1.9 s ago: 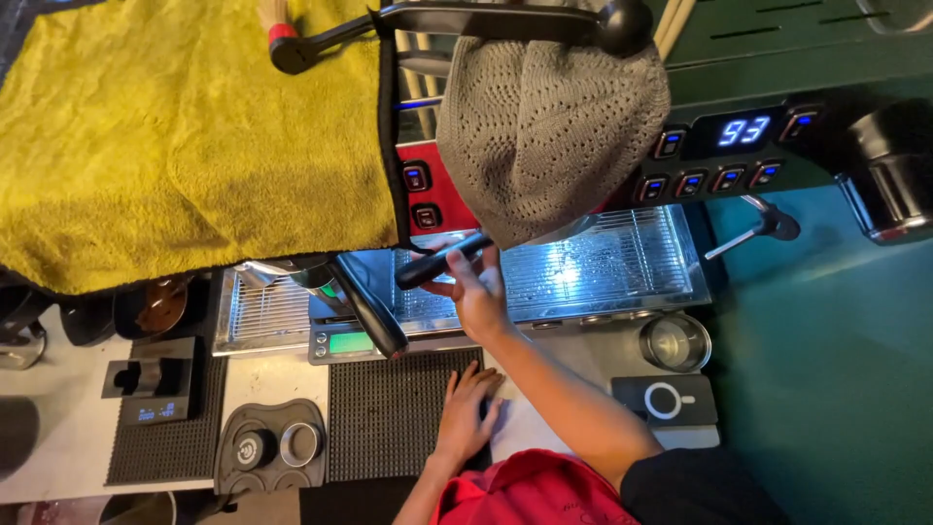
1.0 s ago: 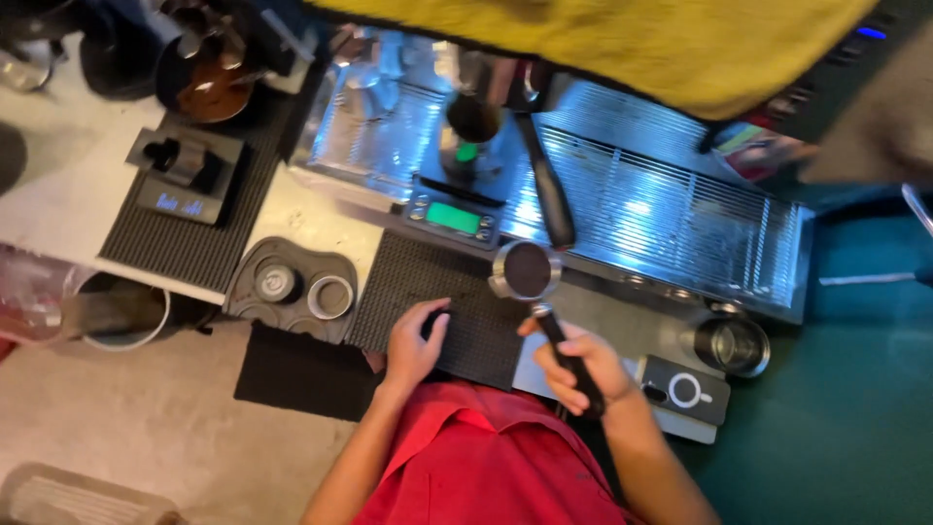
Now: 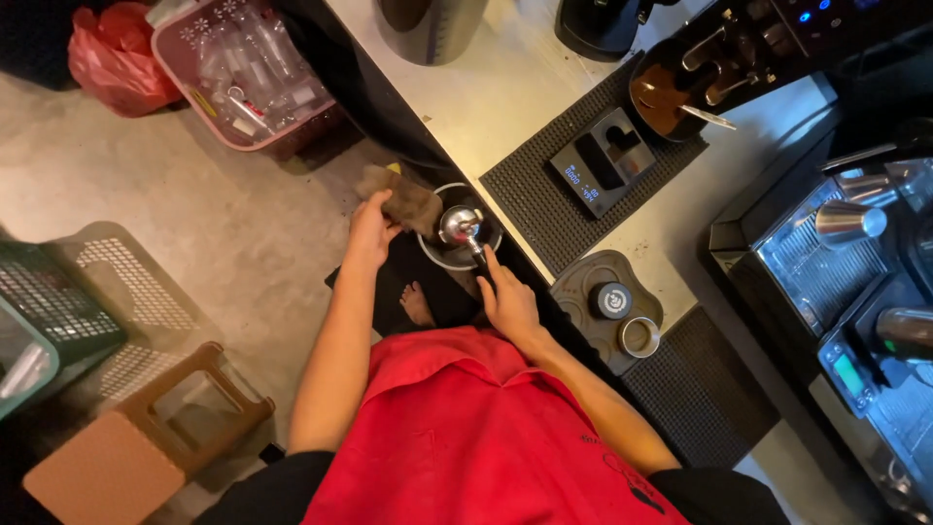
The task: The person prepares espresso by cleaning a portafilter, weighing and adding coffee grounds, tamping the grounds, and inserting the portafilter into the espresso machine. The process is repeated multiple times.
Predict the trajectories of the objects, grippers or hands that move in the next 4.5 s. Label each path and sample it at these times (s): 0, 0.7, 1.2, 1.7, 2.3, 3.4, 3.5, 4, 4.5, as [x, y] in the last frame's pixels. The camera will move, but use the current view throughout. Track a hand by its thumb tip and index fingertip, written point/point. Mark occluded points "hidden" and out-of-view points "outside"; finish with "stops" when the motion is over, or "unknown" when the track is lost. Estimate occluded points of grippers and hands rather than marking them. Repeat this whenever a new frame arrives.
black-handled steel portafilter: [474, 246] [485, 253] [494, 250] [491, 255] [476, 228] [690, 380] [689, 384] [670, 265] [649, 150]
stained brown cleaning cloth: [404, 200] [473, 210] [445, 212] [465, 224] [416, 218] [441, 214] stops
metal dosing ring: [639, 337] [639, 337] [639, 337] [639, 337] [639, 337] [650, 331] [677, 330] [665, 229] [633, 120]
left hand: [395, 176]/[372, 193] [466, 228]/[461, 209] [440, 213]/[431, 222] [452, 266]/[468, 231] [400, 198]/[398, 210] [635, 348]/[670, 328] [669, 355]/[701, 319] [652, 257]/[672, 173] [592, 158]/[638, 80]
right hand: [482, 279]/[486, 246] [487, 273]/[474, 252] [505, 267]/[486, 250] [497, 265]/[475, 255] [485, 272]/[490, 233] [685, 395]/[674, 393] [686, 396]/[675, 395] [663, 283]/[670, 269] [645, 156]/[661, 151]

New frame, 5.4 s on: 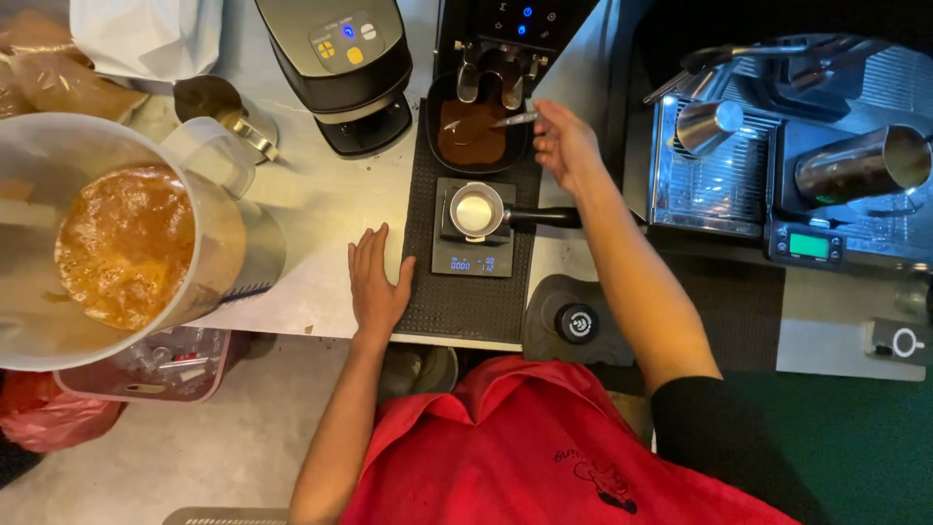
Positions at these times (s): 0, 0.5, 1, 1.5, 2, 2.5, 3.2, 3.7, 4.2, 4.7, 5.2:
metal spoon: [516, 118] [519, 126] [523, 129] [526, 130] [520, 210] [511, 116] [532, 165] [517, 120] [504, 136] [535, 210] [526, 131]
right hand: [540, 102]/[538, 102] [533, 153]/[522, 135] [559, 126]/[545, 122] [562, 124]/[546, 120] [551, 225]/[535, 211] [542, 118]/[527, 110] [588, 150]/[568, 145] [540, 126]/[527, 117] [545, 131]/[532, 126] [574, 222]/[559, 210] [566, 129]/[551, 123]

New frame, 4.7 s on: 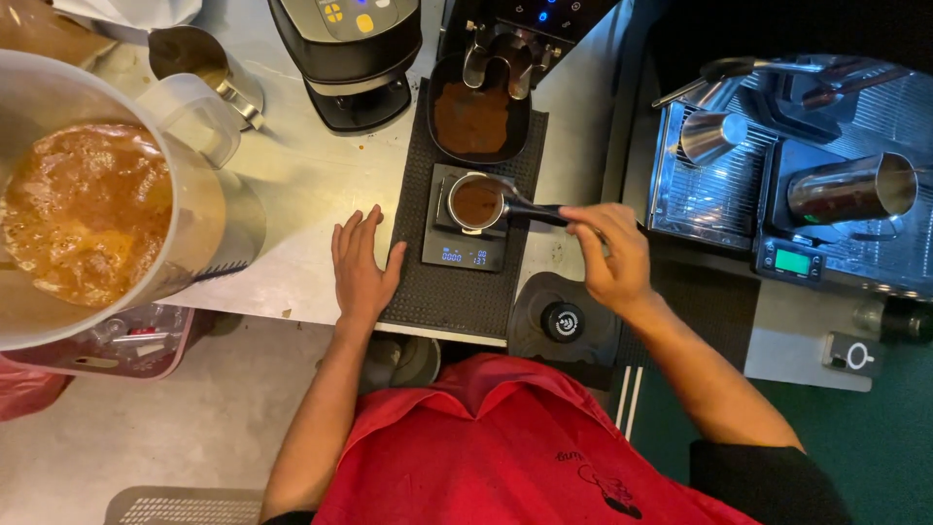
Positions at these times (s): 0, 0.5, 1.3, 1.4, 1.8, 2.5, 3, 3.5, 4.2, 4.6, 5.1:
black-handled steel portafilter: [516, 209] [516, 209] [516, 209] [516, 209] [516, 209] [604, 377] [589, 392] [595, 394] [597, 391] [599, 395] [593, 386]
metal dosing ring: [475, 201] [475, 201] [475, 201] [475, 201] [475, 201] [602, 340] [611, 370] [626, 341] [603, 306] stops
round black coffee distributor: [563, 322] [563, 322] [563, 322] [563, 322] [563, 322] [563, 322] [563, 322] [563, 322] [603, 374] [592, 368] [584, 354]
metal spoon: [536, 209] [529, 124] [533, 161] [535, 175] [500, 103] stops
left hand: [404, 243]/[377, 209] [399, 243]/[378, 212] [404, 244]/[377, 209] [404, 243]/[377, 209] [403, 243]/[375, 209] [498, 314]/[503, 284] [604, 380]/[631, 348] [635, 378]/[649, 325] [602, 404]/[620, 359] [604, 401]/[603, 408] [594, 391]/[619, 363]
right hand: [576, 225]/[562, 211] [572, 127]/[557, 120] [595, 159]/[574, 151] [600, 175]/[579, 164] [540, 157]/[546, 137] [600, 397]/[585, 411] [584, 405]/[572, 421] [591, 407]/[583, 422] [593, 405]/[586, 422] [592, 403]/[589, 424] [593, 399]/[584, 417]

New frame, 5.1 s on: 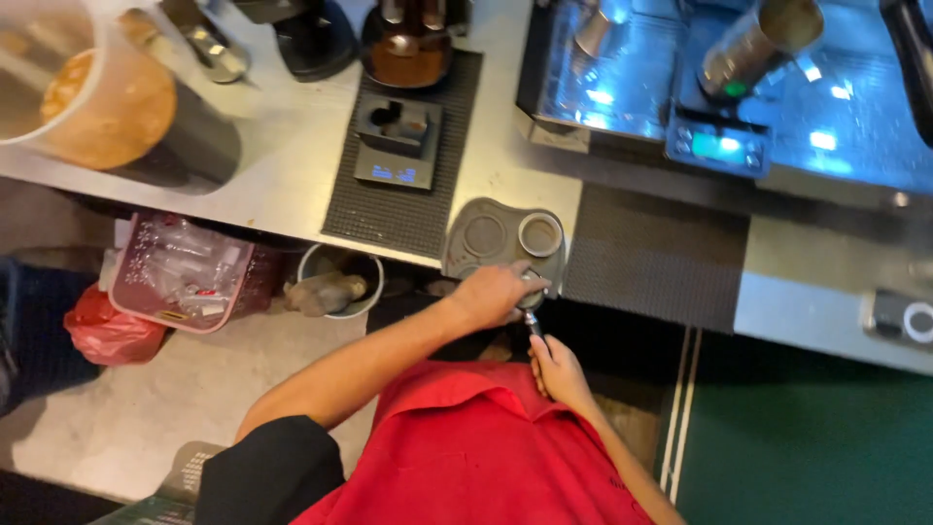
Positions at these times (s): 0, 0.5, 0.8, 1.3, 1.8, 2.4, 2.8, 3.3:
black-handled steel portafilter: [531, 319] [483, 310] [345, 155] [301, 44] [290, 33] [287, 54] [385, 225] [612, 257]
round black coffee distributor: [522, 286] [482, 239] [492, 241] stops
left hand: [516, 312]/[545, 285] [500, 299]/[504, 264] [339, 200]/[290, 156] [351, 196]/[328, 162] [355, 194]/[330, 159] [350, 194]/[327, 161] [400, 244]/[411, 199] [578, 193]/[592, 176]
right hand: [535, 338]/[530, 360] [482, 314]/[501, 340] [369, 182]/[369, 206] [286, 45]/[307, 67] [277, 39]/[299, 62] [284, 76]/[304, 94] [379, 235]/[391, 223] [607, 271]/[604, 266]

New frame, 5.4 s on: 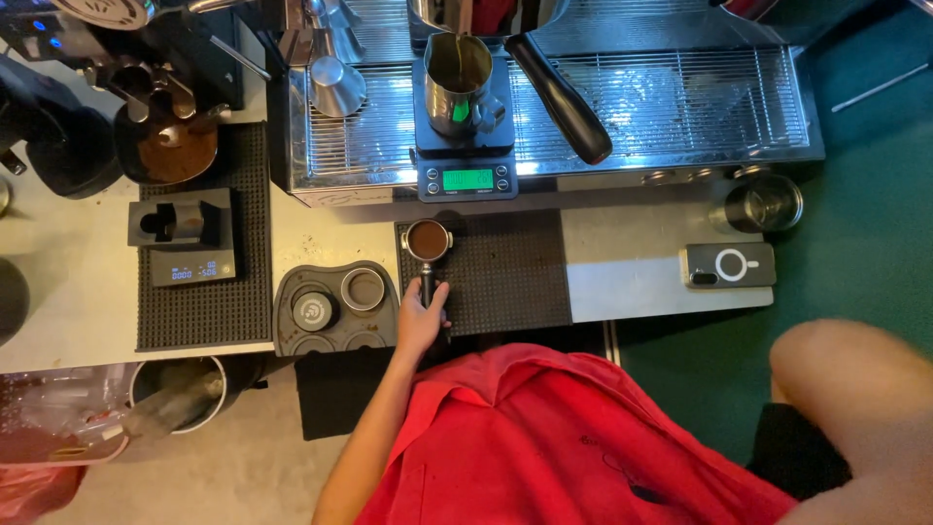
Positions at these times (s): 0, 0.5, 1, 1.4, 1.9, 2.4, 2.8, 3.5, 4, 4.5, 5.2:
black-handled steel portafilter: [426, 270] [428, 271] [425, 268] [427, 268] [427, 268] [428, 267] [427, 268] [438, 276] stops

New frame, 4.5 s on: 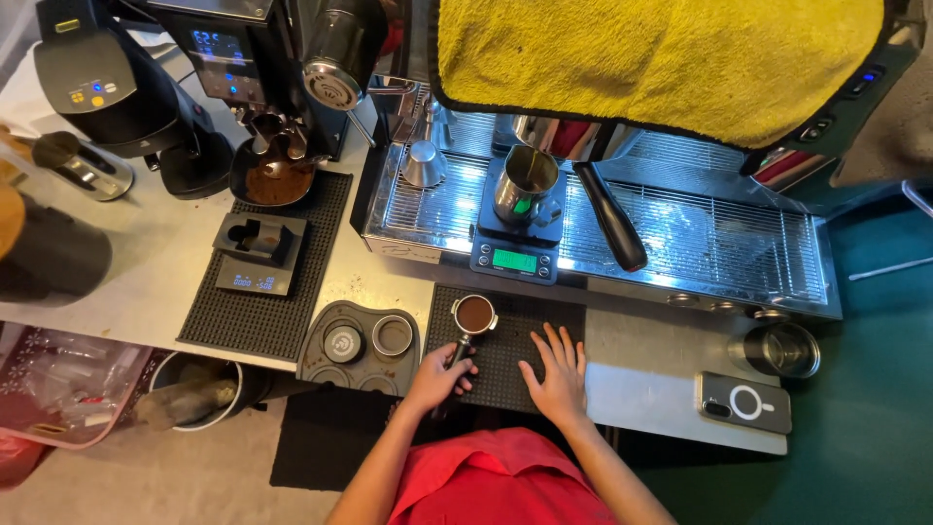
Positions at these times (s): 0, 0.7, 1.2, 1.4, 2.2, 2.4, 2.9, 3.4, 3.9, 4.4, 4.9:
left hand: [470, 361]/[473, 353] [470, 362]/[474, 354] [468, 360]/[471, 357] [468, 361]/[470, 357] [470, 357]/[467, 362] [470, 356]/[466, 363] [468, 357]/[467, 360] [468, 358]/[468, 359] [469, 358]/[469, 358] [467, 358]/[467, 358] [466, 357]/[458, 368]
right hand: [521, 361]/[531, 335] [524, 359]/[538, 332] [529, 354]/[542, 331] [529, 355]/[543, 330] [523, 360]/[532, 334] [523, 359]/[531, 334] [523, 359]/[531, 335] [523, 359]/[531, 335] [524, 358]/[531, 335] [605, 315]/[596, 308] [717, 205]/[790, 149]

